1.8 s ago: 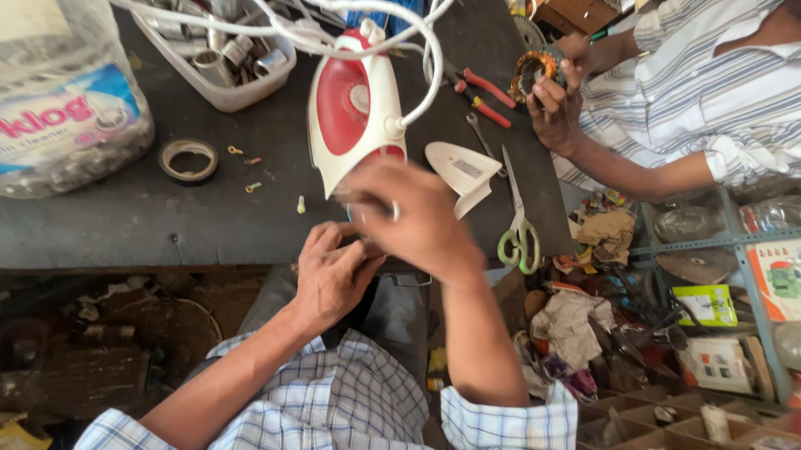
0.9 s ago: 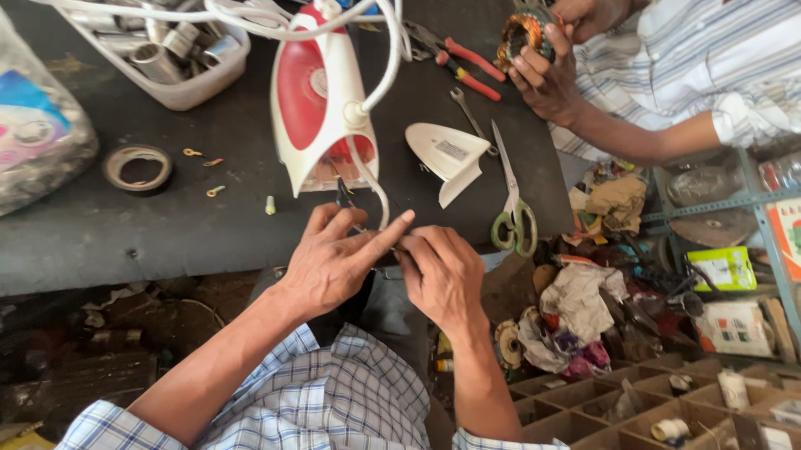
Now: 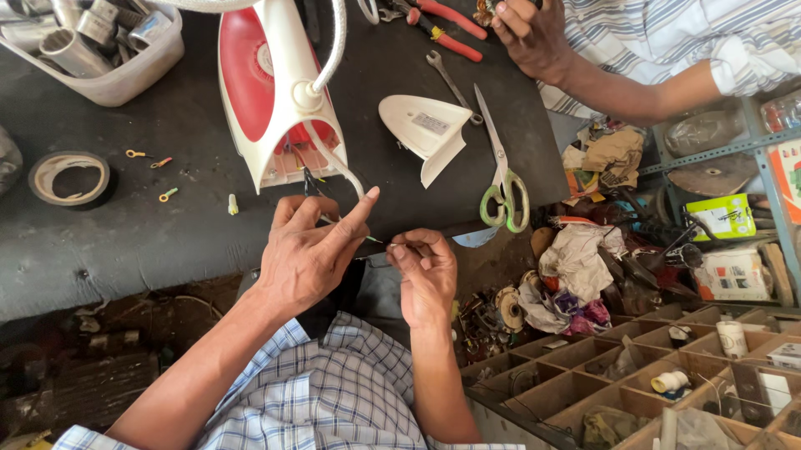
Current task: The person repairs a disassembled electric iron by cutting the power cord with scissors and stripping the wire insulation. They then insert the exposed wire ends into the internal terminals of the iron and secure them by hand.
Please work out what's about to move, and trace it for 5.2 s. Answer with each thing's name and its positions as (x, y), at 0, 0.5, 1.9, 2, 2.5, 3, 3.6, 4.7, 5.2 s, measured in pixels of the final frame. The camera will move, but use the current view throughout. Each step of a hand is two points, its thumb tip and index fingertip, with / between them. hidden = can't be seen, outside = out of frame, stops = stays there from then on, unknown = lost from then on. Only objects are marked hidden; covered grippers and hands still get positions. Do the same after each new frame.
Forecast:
white power cord with stripped wire ends: (357, 186) (357, 189) (359, 191) (359, 192) (358, 190) (357, 190) (358, 197) (326, 173) (335, 177)
left hand: (365, 237)/(372, 188) (363, 240)/(372, 192) (365, 242)/(372, 193) (366, 240)/(373, 193) (365, 239)/(372, 189) (362, 243)/(371, 191) (349, 250)/(372, 214) (303, 247)/(299, 233) (304, 245)/(303, 225)
right hand: (399, 251)/(409, 237) (389, 253)/(407, 239) (382, 254)/(404, 236) (381, 252)/(402, 233) (377, 253)/(398, 234) (376, 252)/(397, 236) (388, 222)/(401, 210) (329, 191)/(325, 179) (340, 197)/(339, 187)

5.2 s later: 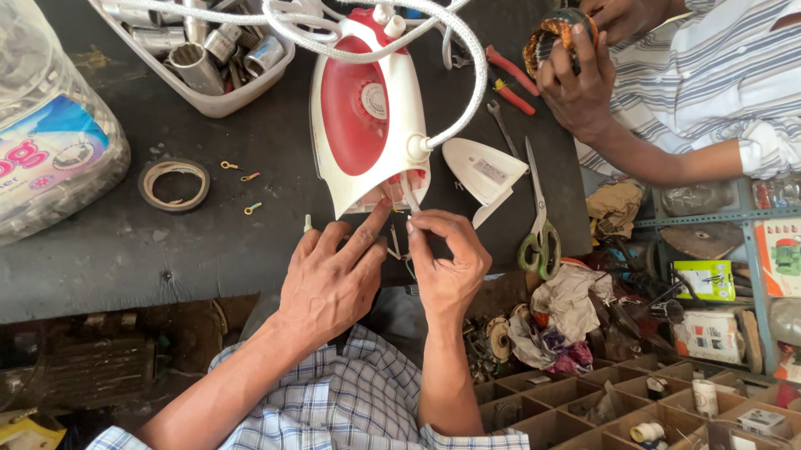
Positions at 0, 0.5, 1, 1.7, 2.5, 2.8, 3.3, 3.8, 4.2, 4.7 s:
left hand: (370, 262)/(375, 245) (370, 266)/(377, 243) (371, 270)/(376, 251) (373, 271)/(377, 253) (374, 271)/(376, 255) (378, 284)/(377, 261) (378, 281)/(378, 255) stops
right hand: (413, 225)/(418, 217) (411, 222)/(417, 215) (413, 219)/(432, 209) (414, 221)/(430, 205) (399, 220)/(404, 218) (396, 218)/(403, 217) (395, 208)/(405, 199) (395, 209)/(407, 203) (393, 223)/(401, 217) (395, 219)/(401, 212)

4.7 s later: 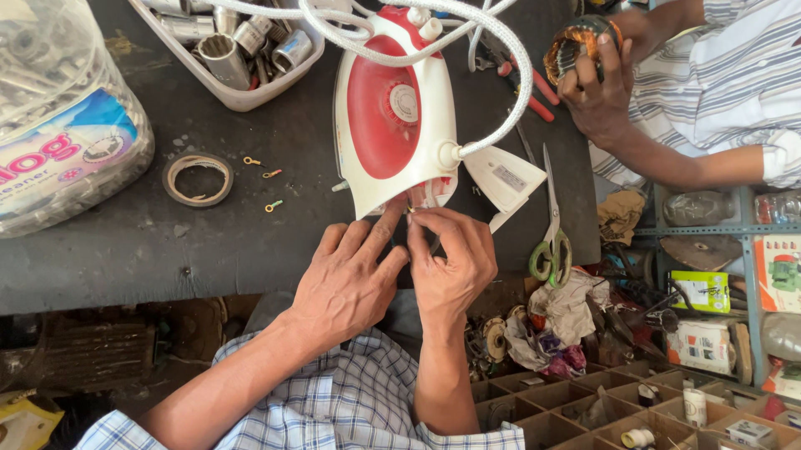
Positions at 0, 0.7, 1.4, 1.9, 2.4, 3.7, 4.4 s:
white power cord with stripped wire ends: (429, 201) (432, 192) (428, 191) (422, 198) (429, 214) (427, 193) (418, 235)
right hand: (412, 218)/(419, 213) (409, 203)/(418, 200) (410, 206)/(416, 199) (409, 204)/(418, 191) (415, 207)/(421, 192) (414, 209)/(421, 199) (416, 211)/(424, 201)

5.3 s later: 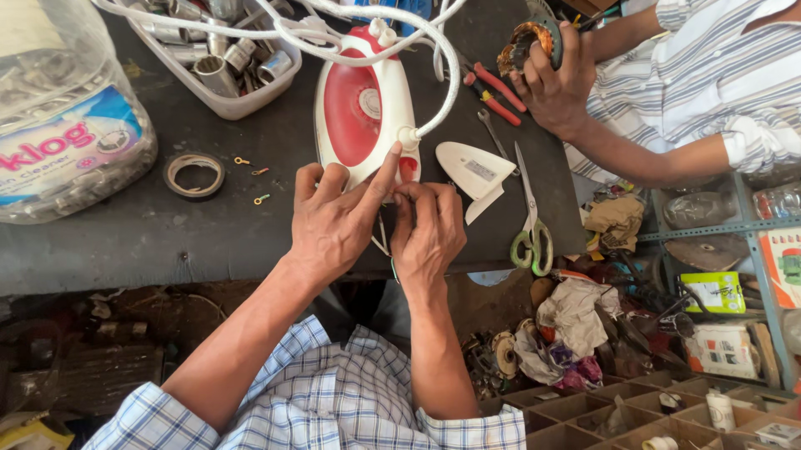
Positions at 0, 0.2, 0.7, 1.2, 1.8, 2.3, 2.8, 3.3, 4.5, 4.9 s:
white power cord with stripped wire ends: (386, 231) (384, 234) (414, 220) (410, 207) (405, 195) (399, 182) (399, 180) (402, 185) (393, 212) (401, 238)
left hand: (372, 193)/(395, 144) (379, 192)/(397, 146) (377, 189)/(397, 142) (372, 188)/(391, 142) (372, 191)/(395, 145) (372, 193)/(393, 146) (373, 200)/(394, 150) (377, 218)/(373, 163) (385, 212)/(330, 151) (381, 217)/(331, 154)
right hand: (399, 191)/(404, 187) (396, 192)/(401, 188) (394, 298)/(407, 268) (391, 243)/(392, 238) (392, 220)/(394, 216) (387, 204)/(390, 197) (388, 195)/(391, 193) (392, 197)/(401, 200) (400, 202)/(398, 192) (394, 208)/(388, 201)

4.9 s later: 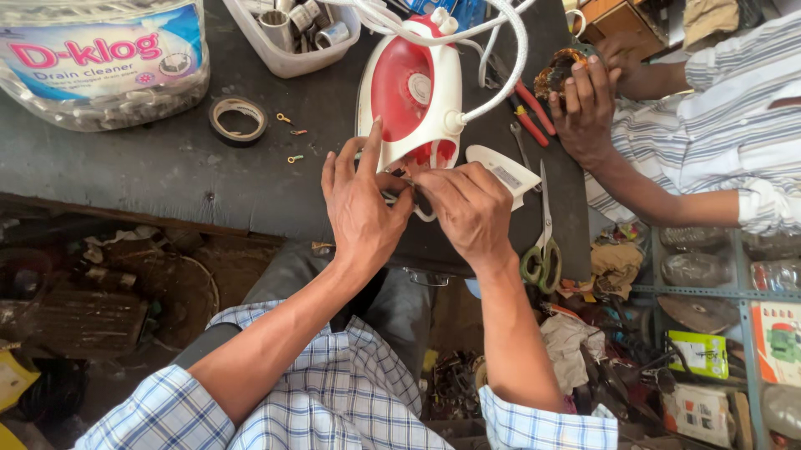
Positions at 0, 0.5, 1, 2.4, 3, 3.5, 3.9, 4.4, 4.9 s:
white power cord with stripped wire ends: (424, 210) (428, 212) (429, 211) (425, 207) (431, 186) (423, 207) (419, 201) (429, 187) (423, 212)
right hand: (423, 182)/(420, 172) (432, 183)/(423, 176) (431, 175)/(421, 168) (432, 183)/(421, 172) (433, 178)/(429, 184) (428, 183)/(418, 176) (425, 182)/(424, 175) (429, 178)/(428, 190) (428, 192)/(416, 180)

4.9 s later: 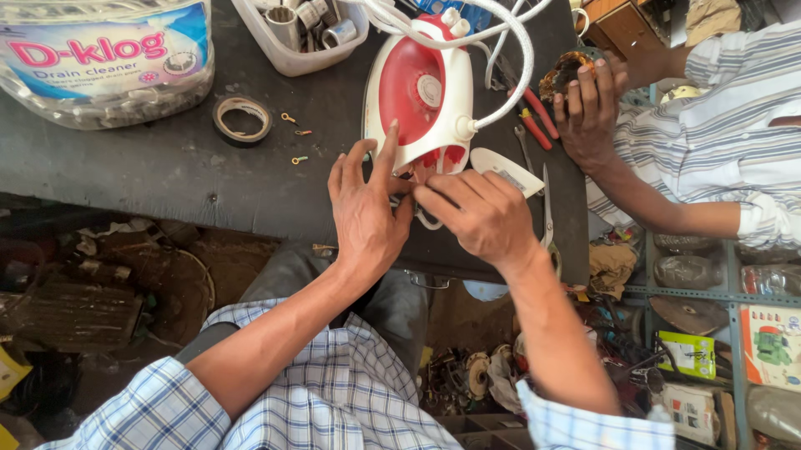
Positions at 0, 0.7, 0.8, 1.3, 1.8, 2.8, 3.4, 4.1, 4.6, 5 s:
right hand: (436, 200)/(423, 188) (423, 197)/(429, 192) (423, 191)/(428, 186) (435, 195)/(441, 189) (434, 198)/(431, 188) (433, 204)/(427, 190) (434, 196)/(425, 181) (424, 187)/(424, 189) (434, 196)/(433, 186) (437, 195)/(423, 179)

